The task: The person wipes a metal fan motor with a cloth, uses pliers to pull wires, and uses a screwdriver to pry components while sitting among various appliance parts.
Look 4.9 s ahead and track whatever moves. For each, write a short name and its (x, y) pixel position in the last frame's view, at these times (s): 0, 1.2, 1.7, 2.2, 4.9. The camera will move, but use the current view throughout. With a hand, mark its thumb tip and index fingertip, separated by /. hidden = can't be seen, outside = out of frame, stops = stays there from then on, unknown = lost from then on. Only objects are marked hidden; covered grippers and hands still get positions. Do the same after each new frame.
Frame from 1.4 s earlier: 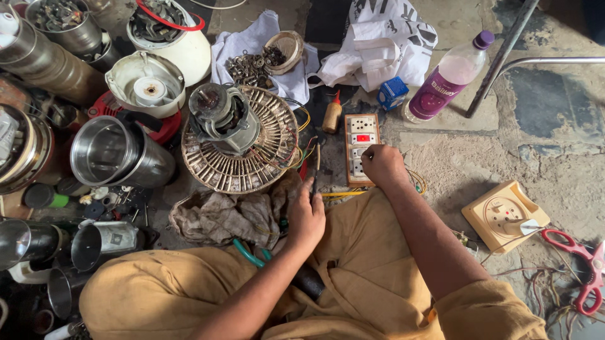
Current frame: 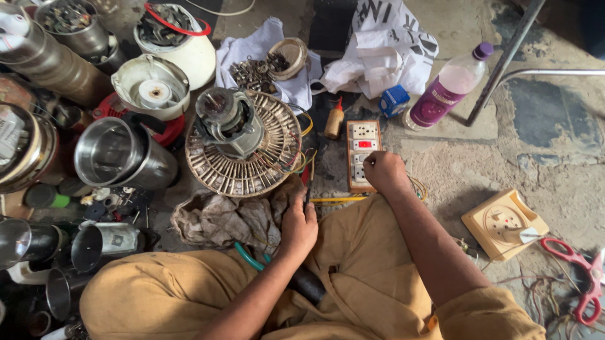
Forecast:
left hand: (310, 203)/(305, 188) (310, 203)/(306, 188) (310, 204)/(305, 189) (309, 203)/(305, 188) (142, 207)/(150, 204)
right hand: (366, 164)/(367, 161) (365, 165)/(369, 160) (360, 169)/(372, 168) (361, 170)/(372, 169) (518, 215)/(511, 204)

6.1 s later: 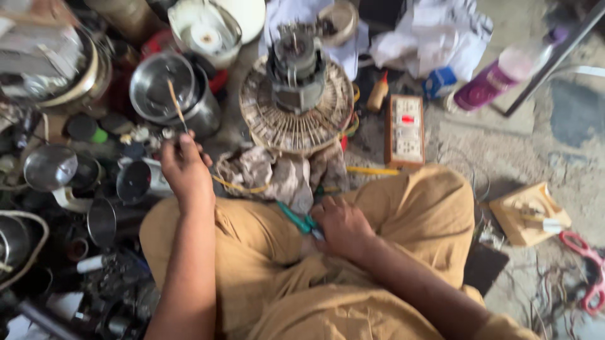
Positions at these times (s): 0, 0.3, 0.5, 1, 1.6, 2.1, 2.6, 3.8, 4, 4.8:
test probe with black grip and yellow lead: (181, 117) (188, 118) (181, 115) (190, 115) (201, 105) (203, 108) (201, 106) (209, 113) (227, 131) (355, 157)
green-handled pliers: (302, 223) (297, 223) (302, 217) (402, 218) (383, 211) (325, 175) (331, 137) (321, 121) (320, 121) (312, 123)
left hand: (184, 135)/(191, 136) (191, 136)/(197, 135) (188, 135)/(193, 134) (194, 134)/(199, 133) (202, 126)/(206, 125) (204, 128)/(208, 128) (204, 129)/(207, 127) (212, 138)/(211, 134) (225, 150)/(222, 144) (353, 173)/(347, 165)
right hand: (317, 241)/(317, 218) (311, 250)/(315, 228) (308, 237)/(324, 230) (425, 192)/(416, 188) (376, 223)/(376, 218) (320, 198)/(322, 191) (317, 162)/(320, 148) (307, 148)/(299, 136) (307, 148)/(299, 138) (298, 153)/(287, 146)

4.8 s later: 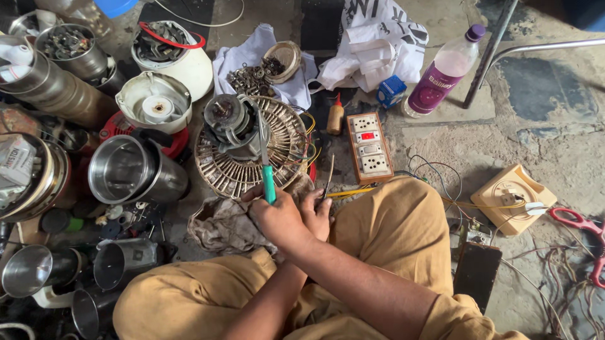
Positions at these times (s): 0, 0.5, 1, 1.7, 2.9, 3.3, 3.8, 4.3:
test probe with black grip and yellow lead: (328, 183) (324, 167) (324, 169) (324, 172) (321, 174) (335, 187) hidden hidden
left hand: (330, 201)/(323, 192) (330, 185)/(320, 172) (331, 186)/(321, 175) (330, 189)/(321, 179) (327, 190)/(317, 178) (331, 211)/(327, 193) (302, 196)/(288, 179) (299, 209)/(298, 196)
right hand: (258, 206)/(246, 201) (256, 209)/(246, 209) (256, 207)/(250, 206) (256, 208)/(248, 208) (256, 209)/(246, 208) (258, 209)/(249, 208) (277, 192)/(251, 197) (251, 206)/(243, 208)

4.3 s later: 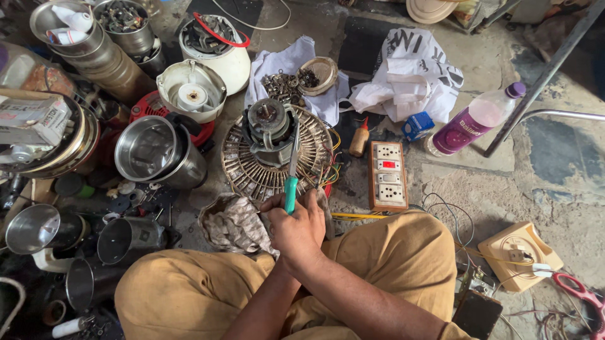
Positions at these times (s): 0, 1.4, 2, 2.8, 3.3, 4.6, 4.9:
left hand: (311, 219)/(311, 206) (296, 203)/(303, 185) (309, 195)/(303, 181) (293, 200)/(298, 178) (286, 206)/(295, 185) (336, 214)/(346, 186) (322, 225)/(349, 205)
right hand: (275, 210)/(267, 211) (275, 217)/(265, 214) (276, 217)/(267, 215) (284, 195)/(286, 194) (274, 213)/(292, 189) (274, 217)/(267, 212) (274, 213)/(267, 212)

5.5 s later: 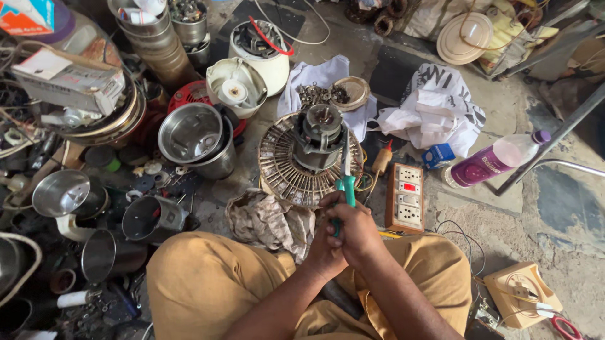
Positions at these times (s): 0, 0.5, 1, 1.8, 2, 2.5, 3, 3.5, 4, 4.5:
left hand: (350, 232)/(356, 210) (341, 208)/(342, 208) (335, 222)/(328, 206) (329, 200)/(321, 204) (331, 200)/(323, 203) (332, 207)/(323, 206) (333, 204)/(326, 200) (331, 199)/(328, 193) (341, 214)/(355, 205) (362, 231)/(368, 209)
right hand: (333, 211)/(325, 204) (334, 211)/(326, 204) (328, 211)/(322, 205) (327, 211)/(320, 204) (327, 211)/(321, 204) (326, 211)/(319, 204) (326, 212)/(320, 204) (327, 211)/(320, 205) (330, 199)/(320, 200) (332, 199)/(325, 182)

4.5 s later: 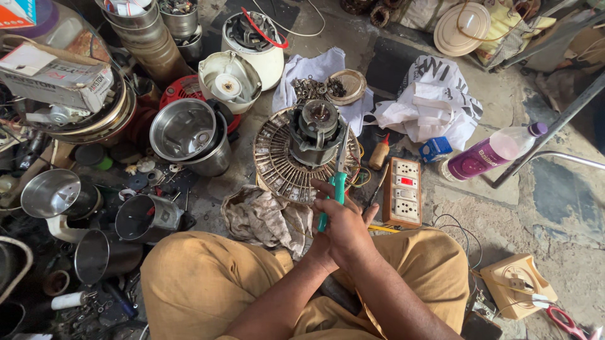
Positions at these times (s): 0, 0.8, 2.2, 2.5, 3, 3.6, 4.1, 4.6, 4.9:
green-handled pliers: (339, 178) outside hidden hidden hidden hidden hidden hidden hidden
metal fan motor with round grille: (313, 143) (313, 143) (313, 143) (312, 141) (302, 139) (301, 142) stops
left hand: (357, 229)/(362, 206) (362, 215)/(371, 192) (358, 238)/(367, 207) (308, 158)/(285, 124) (313, 172)/(280, 123) (314, 172)/(278, 125) (314, 167)/(276, 125) (316, 166)/(280, 124) (316, 160)/(275, 121)
right hand: (325, 198)/(317, 181) outside (518, 217)/(526, 219) (480, 184)/(485, 175) (314, 107)/(309, 91) (300, 107)/(315, 105) (301, 147)/(291, 84) (305, 148)/(311, 84) (302, 148)/(319, 90)

